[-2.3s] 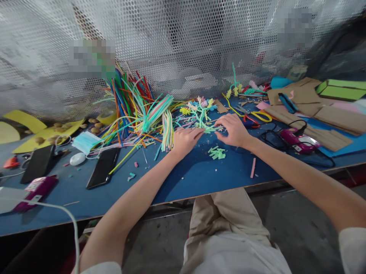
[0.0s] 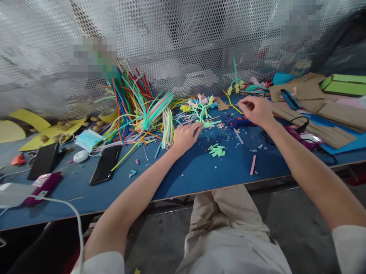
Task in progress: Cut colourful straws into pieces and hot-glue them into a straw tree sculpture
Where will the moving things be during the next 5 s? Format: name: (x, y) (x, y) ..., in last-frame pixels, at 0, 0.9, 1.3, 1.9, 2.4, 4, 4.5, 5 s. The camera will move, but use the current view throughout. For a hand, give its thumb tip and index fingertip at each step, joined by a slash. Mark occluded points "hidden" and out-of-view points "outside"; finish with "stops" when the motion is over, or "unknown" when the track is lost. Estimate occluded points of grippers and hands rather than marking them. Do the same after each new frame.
blue hot glue gun: (241, 123) (242, 102) (243, 111) (239, 114) (235, 118) (244, 110) (242, 120) (242, 120)
right hand: (238, 109)/(236, 109) (237, 108)/(239, 106) (235, 115)/(240, 119) unknown

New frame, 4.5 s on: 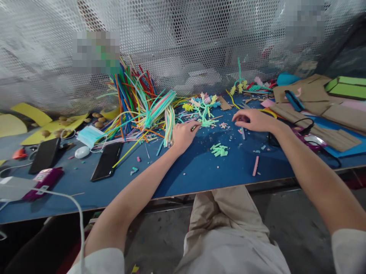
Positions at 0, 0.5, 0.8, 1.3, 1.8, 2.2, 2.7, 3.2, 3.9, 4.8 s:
blue hot glue gun: (244, 119) (244, 119) (244, 119) (244, 119) (244, 119) (244, 119) (244, 119) (244, 119) (261, 91) (244, 117)
short green straw piece: hidden (221, 142) (224, 124) (218, 126) (217, 127) (217, 128) hidden hidden hidden hidden
left hand: (200, 125)/(201, 125) (201, 126)/(202, 125) (203, 127)/(204, 126) (204, 128)/(207, 128) (205, 129)/(208, 129) (205, 129)/(208, 129) (204, 127)/(205, 126) (203, 127)/(204, 125) (203, 126)/(204, 125) (205, 128)/(207, 126)
right hand: (237, 126)/(234, 123) (226, 143)/(227, 142) (228, 124)/(228, 125) (223, 126)/(222, 128) (222, 125)/(222, 128) (221, 127)/(221, 129) (227, 120)/(226, 118) (250, 104)/(247, 105) (252, 99)/(244, 103) (234, 126)/(244, 132)

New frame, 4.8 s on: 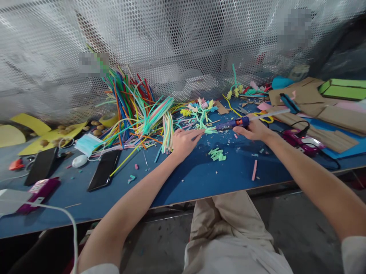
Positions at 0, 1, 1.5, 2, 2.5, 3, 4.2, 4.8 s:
blue hot glue gun: (239, 123) (244, 120) stops
short green straw piece: hidden hidden hidden (218, 154) (218, 151) (218, 136) (217, 134) hidden

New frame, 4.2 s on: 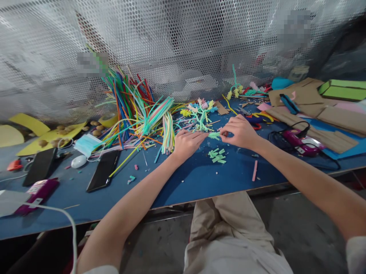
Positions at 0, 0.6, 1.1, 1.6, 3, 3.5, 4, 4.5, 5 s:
small green straw branch: (213, 135) (211, 132) stops
left hand: (204, 137)/(208, 136) (205, 136)/(205, 132) (203, 135)/(204, 133) (200, 133)/(201, 132) (203, 135)/(203, 133) (201, 133)/(202, 130) stops
right hand: (221, 135)/(223, 136) (222, 129)/(224, 131) (223, 132)/(225, 133) (240, 106)/(257, 71) (213, 130)/(213, 131) (216, 129)/(215, 126) (216, 129)/(214, 129) (217, 129)/(212, 127) (224, 118)/(223, 119)

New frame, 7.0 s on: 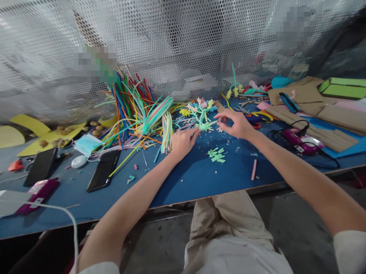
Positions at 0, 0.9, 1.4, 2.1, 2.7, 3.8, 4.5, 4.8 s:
small green straw branch: (206, 126) (206, 127) (207, 127) (208, 133) (209, 137) (208, 137) stops
left hand: (199, 131)/(200, 131) (199, 131)/(200, 133) (199, 131)/(200, 133) (201, 136)/(202, 136) (206, 135)/(202, 124) (204, 135)/(205, 133) (202, 134)/(203, 134) (199, 133)/(201, 133)
right hand: (218, 124)/(215, 120) (225, 115)/(223, 112) (220, 122)/(219, 122) (227, 116)/(224, 116) (237, 113)/(203, 128) (243, 109)/(210, 128) (241, 114)/(208, 131) (241, 118)/(207, 134)

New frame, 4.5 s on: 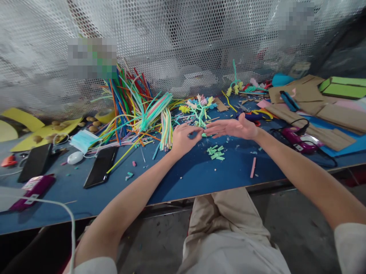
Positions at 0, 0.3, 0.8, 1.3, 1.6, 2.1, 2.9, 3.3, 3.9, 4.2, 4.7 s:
right hand: (242, 111)/(208, 128) (242, 115)/(207, 131) (242, 114)/(208, 134) (242, 113)/(208, 134) (243, 111)/(208, 134) (243, 112)/(209, 132) (245, 111)/(208, 131) (244, 112)/(209, 132) (245, 111)/(208, 132) (245, 111)/(209, 133) (225, 113)/(224, 118)

